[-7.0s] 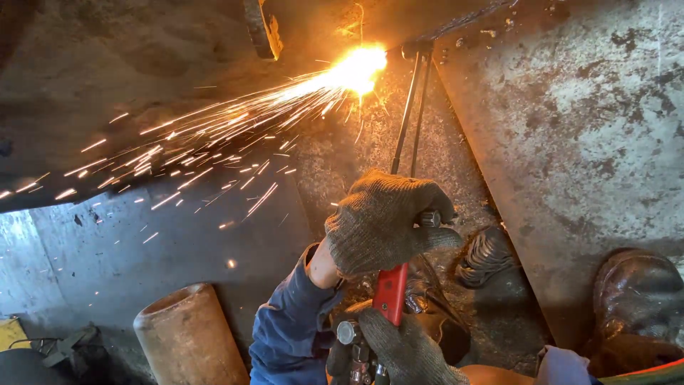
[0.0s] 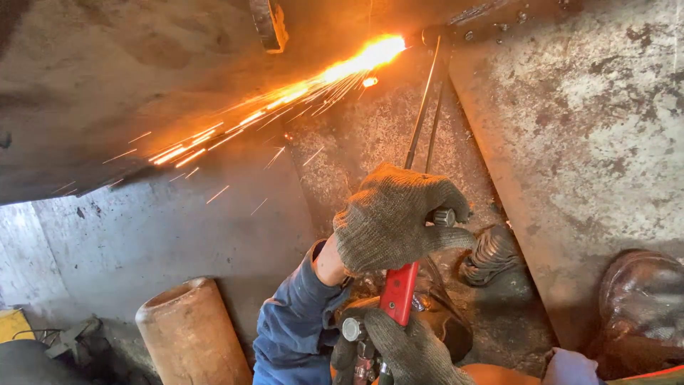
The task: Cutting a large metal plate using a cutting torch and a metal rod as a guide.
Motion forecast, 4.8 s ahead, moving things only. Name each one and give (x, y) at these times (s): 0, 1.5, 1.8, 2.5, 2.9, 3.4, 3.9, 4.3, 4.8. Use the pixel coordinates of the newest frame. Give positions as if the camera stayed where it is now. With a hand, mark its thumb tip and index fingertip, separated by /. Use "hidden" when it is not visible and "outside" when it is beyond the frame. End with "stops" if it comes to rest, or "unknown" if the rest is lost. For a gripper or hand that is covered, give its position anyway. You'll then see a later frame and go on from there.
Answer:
cutting torch with red handle: (400, 286) (396, 285) (389, 291) (441, 277) (638, 284) (621, 281) (588, 291) (577, 288) (571, 285)
left hand: (470, 248)/(460, 212) (465, 246)/(455, 210) (455, 243)/(446, 214) (531, 240)/(518, 210) outside outside outside (673, 250)/outside (669, 249)/outside

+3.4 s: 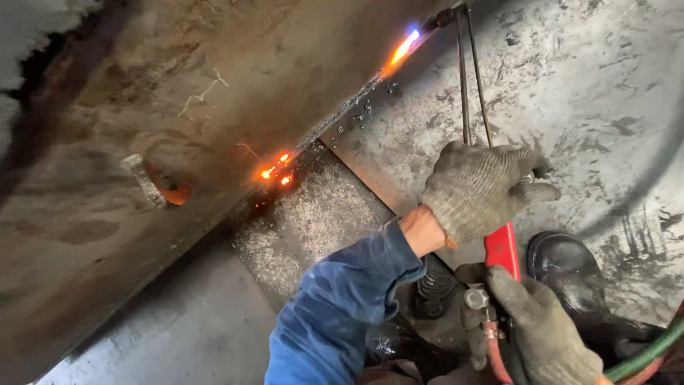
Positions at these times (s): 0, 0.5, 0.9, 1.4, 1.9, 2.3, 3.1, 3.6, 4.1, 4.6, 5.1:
cutting torch with red handle: (500, 246) (489, 263) (482, 263) (478, 263) (476, 264) (478, 262) (476, 262) (472, 263) stops
left hand: (551, 196)/(540, 167) (534, 211)/(527, 183) (513, 212)/(517, 185) (510, 213)/(513, 189) (509, 213)/(512, 193) (503, 214)/(515, 188) (498, 216)/(517, 189) (499, 216)/(510, 190) (500, 219)/(508, 191) (503, 216)/(507, 190) (507, 218)/(507, 190)
right hand: (495, 273)/(473, 279) (483, 291)/(469, 292) (474, 293)/(463, 300) (469, 289)/(462, 307) (468, 291)/(464, 309) (469, 288)/(464, 309) (467, 284)/(456, 300) (461, 281)/(449, 298) (458, 283)/(443, 291) (457, 281)/(447, 295) (457, 281)/(449, 298)

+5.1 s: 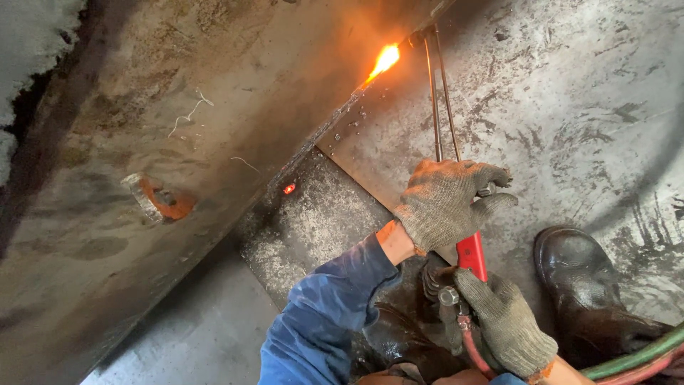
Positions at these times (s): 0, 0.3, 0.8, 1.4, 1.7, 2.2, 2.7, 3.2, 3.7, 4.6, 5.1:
left hand: (506, 207)/(504, 179) (505, 206)/(505, 178) (491, 210)/(505, 181) (501, 207)/(501, 189) (499, 208)/(500, 191) (498, 211)/(506, 186) (494, 210)/(507, 186) (506, 207)/(503, 181) (507, 207)/(507, 186) (510, 209)/(508, 187) (500, 209)/(506, 188)

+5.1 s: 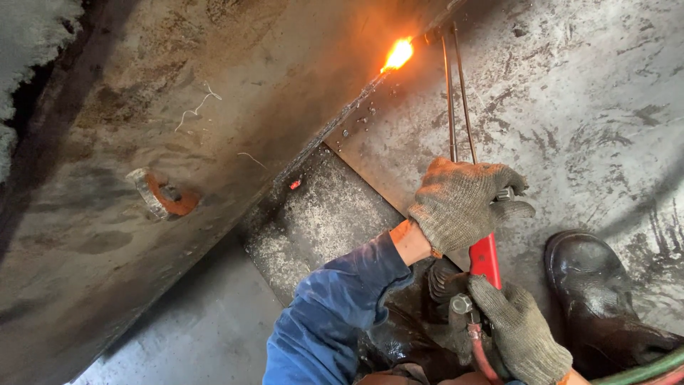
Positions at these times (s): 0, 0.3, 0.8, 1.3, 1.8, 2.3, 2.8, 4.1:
left hand: (511, 209)/(518, 187) (526, 212)/(517, 189) (526, 211)/(518, 189) (526, 212)/(520, 187) (520, 208)/(518, 184) stops

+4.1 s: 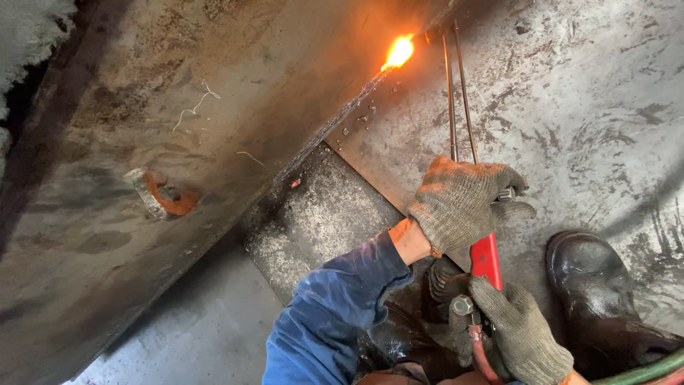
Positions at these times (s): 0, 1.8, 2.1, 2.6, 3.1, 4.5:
right hand: (476, 285)/(470, 304) (487, 282)/(477, 291) (490, 282)/(479, 294) (492, 276)/(474, 283) (489, 281)/(476, 290) (494, 282)/(478, 290)

